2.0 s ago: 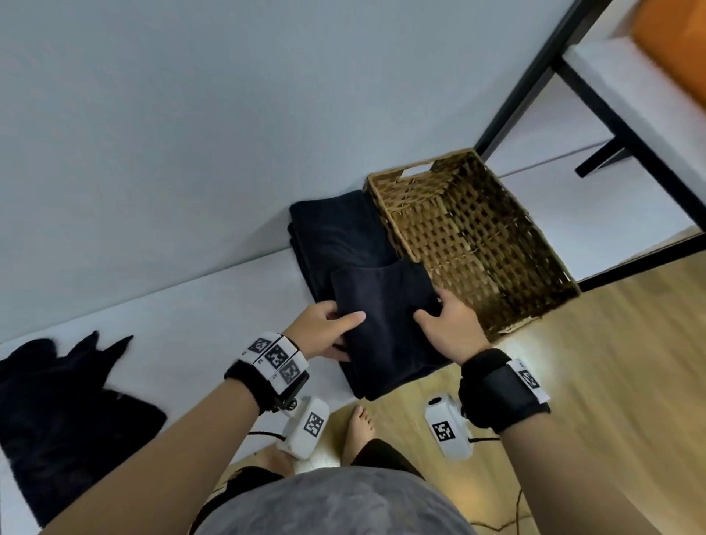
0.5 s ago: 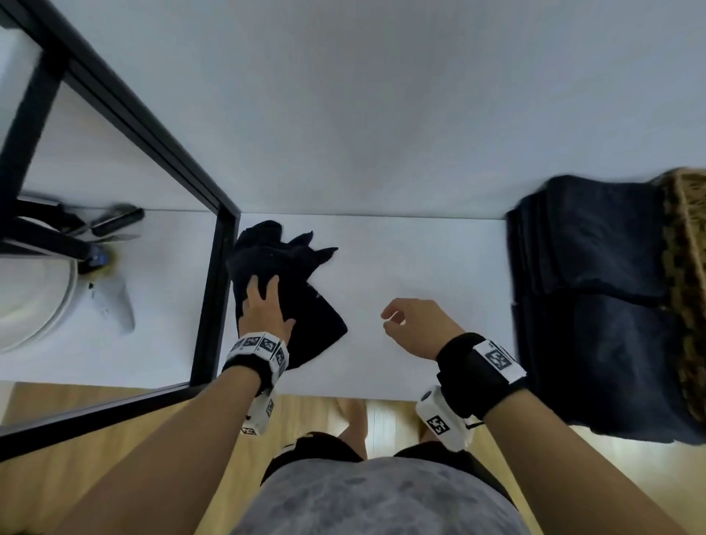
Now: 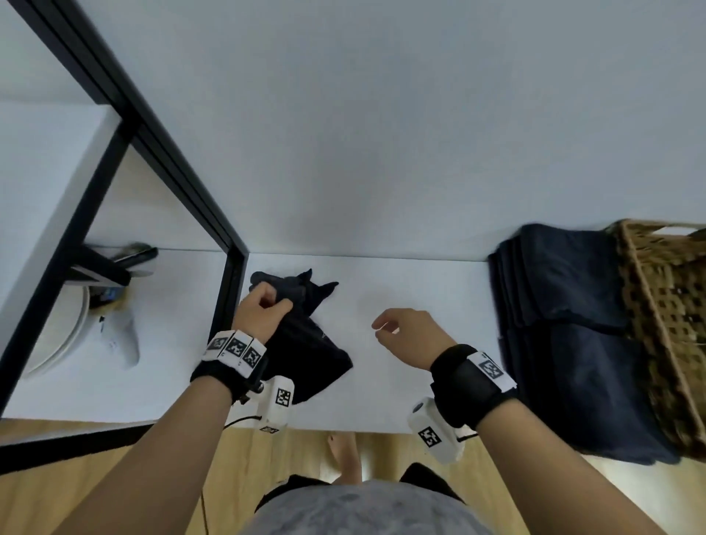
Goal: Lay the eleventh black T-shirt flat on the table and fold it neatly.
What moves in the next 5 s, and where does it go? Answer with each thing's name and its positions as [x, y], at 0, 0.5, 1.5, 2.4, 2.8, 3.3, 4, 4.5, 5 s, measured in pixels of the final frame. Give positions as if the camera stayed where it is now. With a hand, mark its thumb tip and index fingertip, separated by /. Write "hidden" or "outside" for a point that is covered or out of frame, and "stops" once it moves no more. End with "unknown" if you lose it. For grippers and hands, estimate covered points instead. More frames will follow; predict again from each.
black T-shirt with white logo: [298, 336] [497, 231] hidden hidden [596, 261] [549, 299] [599, 312] [448, 257] [398, 194]
left hand: [288, 302]/[272, 305] [430, 65]/[437, 14] unknown
right hand: [380, 329]/[372, 326] [488, 88]/[492, 75] unknown

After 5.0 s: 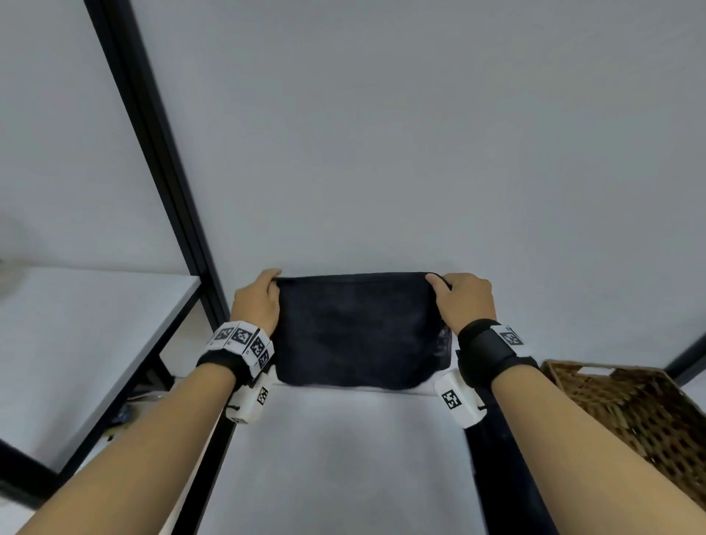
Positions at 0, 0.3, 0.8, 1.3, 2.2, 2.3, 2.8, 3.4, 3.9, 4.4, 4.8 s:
black T-shirt with white logo: [360, 331] [336, 351] [330, 451] [327, 454] [352, 456] [341, 459] [341, 459] [340, 476] [338, 466] [347, 464] [369, 469]
left hand: [269, 284]/[279, 273] [257, 337]/[264, 325] [267, 480]/[270, 475] [386, 419]/[388, 422] [416, 452]/[421, 433] [413, 464]/[423, 438] [285, 474]/[276, 463] [229, 513]/[207, 516] [245, 500]/[232, 508] [264, 477]/[276, 439] [290, 435]/[292, 433]
right hand: [433, 271]/[446, 303] [420, 335]/[431, 368] [397, 498]/[397, 513] [442, 526]/[463, 524] outside outside [372, 521]/[383, 496] outside [268, 474]/[259, 483] [287, 471]/[280, 463] [345, 454]/[340, 464]

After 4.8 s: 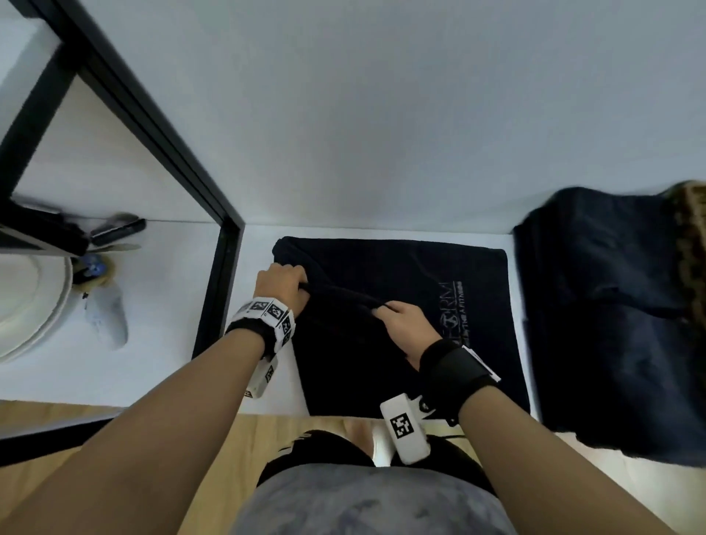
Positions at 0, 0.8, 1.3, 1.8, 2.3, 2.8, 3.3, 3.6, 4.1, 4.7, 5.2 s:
black T-shirt with white logo: [403, 325] [435, 338] [433, 345] [426, 347] [432, 342] [476, 328] [535, 306] [532, 297] [433, 294] [416, 312] [390, 359]
left hand: [301, 287]/[302, 284] [473, 223]/[466, 231] [482, 266]/[486, 258] [466, 271]/[500, 265] [453, 243]/[464, 242] [362, 227]/[362, 214] [200, 23]/outside unknown
right hand: [372, 311]/[367, 323] [522, 408]/[515, 401] [517, 408]/[518, 411] [513, 410]/[516, 413] [530, 395]/[539, 397] [630, 332]/[642, 347] unknown

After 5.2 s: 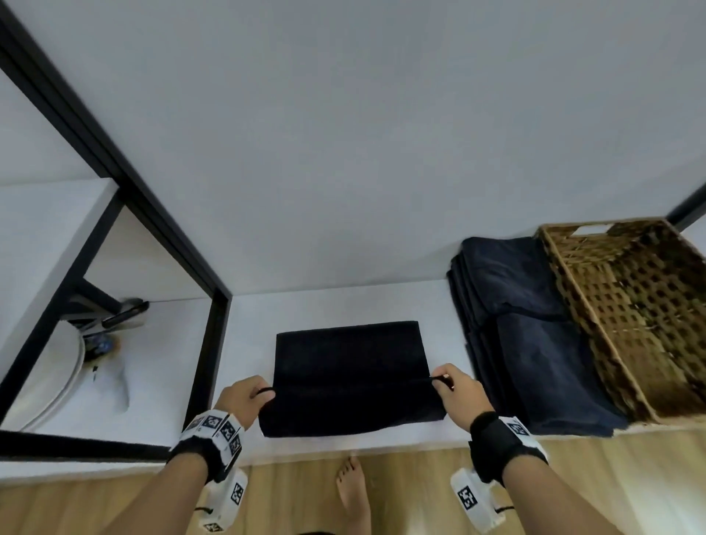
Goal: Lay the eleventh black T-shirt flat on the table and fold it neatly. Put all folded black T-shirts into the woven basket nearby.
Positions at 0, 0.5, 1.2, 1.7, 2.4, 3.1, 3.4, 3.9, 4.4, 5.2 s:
black T-shirt with white logo: [351, 381] [350, 363] [348, 368] [331, 364] [344, 365] [353, 372] [354, 370] [369, 369] [525, 322] [518, 266]
left hand: [270, 390]/[265, 399] [272, 338]/[272, 344] [297, 374]/[281, 382] [295, 354]/[289, 340] [309, 359]/[301, 356] [340, 377]/[345, 336] [327, 353]/[320, 340] [352, 363]/[338, 360] [501, 313]/[484, 302] [506, 272]/[482, 242]
right hand: [436, 382]/[431, 382] [416, 328]/[414, 323] [401, 369]/[413, 341] [364, 378]/[373, 350] [357, 354]/[363, 354] [362, 372]/[373, 333] [379, 371]/[406, 355] [375, 367]/[383, 365] [557, 314]/[570, 279] [551, 273]/[541, 240]

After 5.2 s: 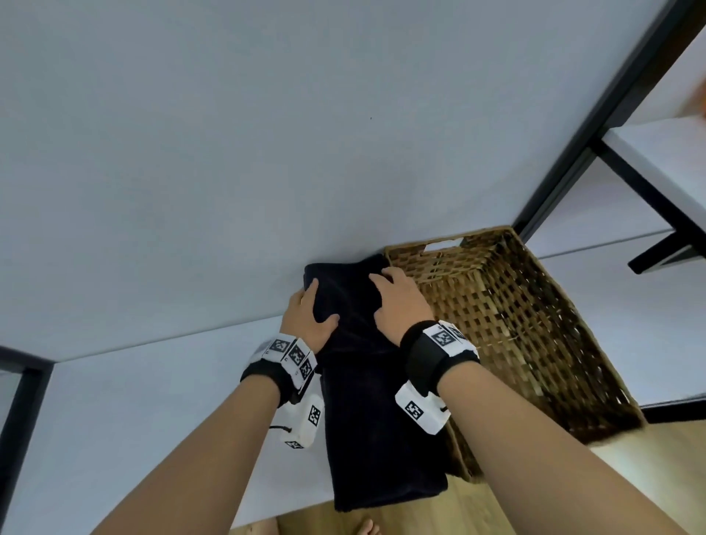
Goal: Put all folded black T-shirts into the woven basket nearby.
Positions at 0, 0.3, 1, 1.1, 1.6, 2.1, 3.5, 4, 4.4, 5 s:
folded black T-shirt: [384, 432] [384, 432] [379, 422] [380, 423] [365, 429] [347, 431] [467, 306] [453, 309] [468, 304] [458, 319]
left hand: [336, 312]/[314, 278] [329, 314]/[322, 289] [366, 424]/[340, 409] [367, 426]/[345, 407] [348, 428]/[342, 416] [318, 410]/[333, 419] [443, 305]/[431, 304] [440, 324]/[431, 334] [458, 314]/[449, 327] [352, 416]/[323, 425]
right hand: [380, 310]/[372, 271] [368, 327]/[377, 288] [391, 438]/[382, 432] [401, 434]/[391, 430] [408, 413]/[403, 414] [355, 413]/[380, 422] [484, 300]/[487, 289] [479, 327]/[481, 320] [497, 313]/[497, 304] [383, 384]/[376, 376]

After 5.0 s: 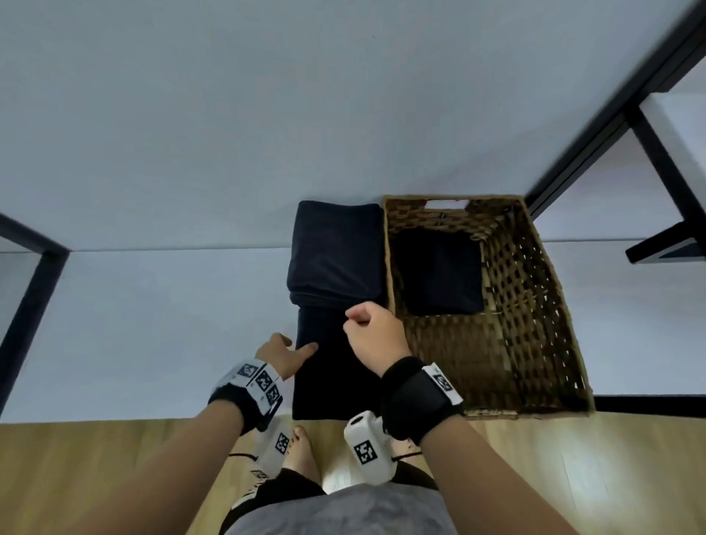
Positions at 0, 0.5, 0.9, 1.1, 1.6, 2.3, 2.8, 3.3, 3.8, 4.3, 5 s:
bundle of folded black T-shirts: [334, 366] [322, 360] [301, 374] [283, 370] [217, 254] [466, 264] [445, 258] [451, 258] [440, 262] stops
folded black T-shirt: hidden hidden hidden [325, 370] [325, 370] [325, 370] [325, 370] [325, 370] [325, 370] [321, 366] [275, 323]
left hand: [317, 346]/[291, 349] [302, 348]/[303, 357] [269, 367]/[276, 369] [253, 362]/[263, 359] [162, 242]/[188, 226] [451, 248]/[439, 261] [442, 261]/[413, 236] [435, 254]/[422, 237] [296, 323]/[300, 328] [307, 367]/[286, 361] [250, 319]/[260, 298]
right hand: [348, 321]/[344, 313] [340, 338]/[354, 335] [302, 360]/[325, 359] [287, 358]/[308, 358] [236, 236]/[258, 215] [496, 261]/[514, 228] [469, 270]/[472, 252] [474, 253]/[476, 237] [348, 298]/[343, 294] [336, 355]/[363, 349] [277, 315]/[292, 301]

